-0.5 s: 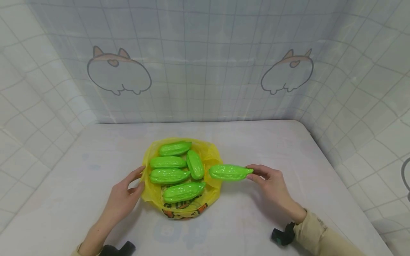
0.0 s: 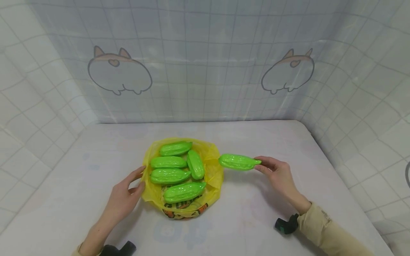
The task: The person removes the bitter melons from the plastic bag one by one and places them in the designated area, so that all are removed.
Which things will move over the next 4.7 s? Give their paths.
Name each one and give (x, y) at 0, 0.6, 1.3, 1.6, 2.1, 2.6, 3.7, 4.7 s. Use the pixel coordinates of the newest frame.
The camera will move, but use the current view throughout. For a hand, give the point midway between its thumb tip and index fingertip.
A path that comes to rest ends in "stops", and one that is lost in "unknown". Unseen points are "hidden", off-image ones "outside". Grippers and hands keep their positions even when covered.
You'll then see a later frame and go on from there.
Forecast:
green bitter melon: (238, 162) (243, 156) (246, 153) (246, 152) (245, 149) stops
right hand: (250, 164) (254, 158) (256, 154) (256, 152) (253, 150) (255, 149) (258, 148) (262, 147)

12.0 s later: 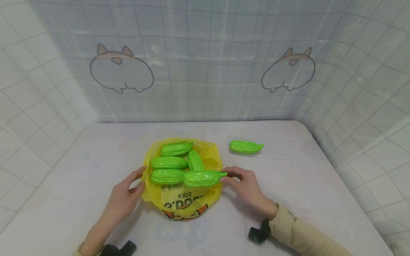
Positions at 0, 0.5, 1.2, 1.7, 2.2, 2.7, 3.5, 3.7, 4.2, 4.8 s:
green bitter melon: (203, 178) (220, 170) (236, 160) (241, 159) stops
right hand: (215, 177) (232, 170) (247, 163) (252, 161) stops

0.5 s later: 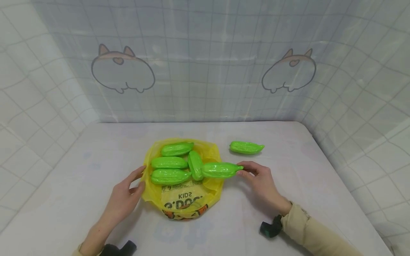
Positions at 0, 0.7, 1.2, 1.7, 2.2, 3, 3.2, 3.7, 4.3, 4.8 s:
green bitter melon: (220, 170) (236, 160) (242, 159) stops
right hand: (232, 170) (247, 163) (253, 161) (255, 161) (255, 161) (256, 159) (255, 160) (255, 161) (255, 160) (258, 158)

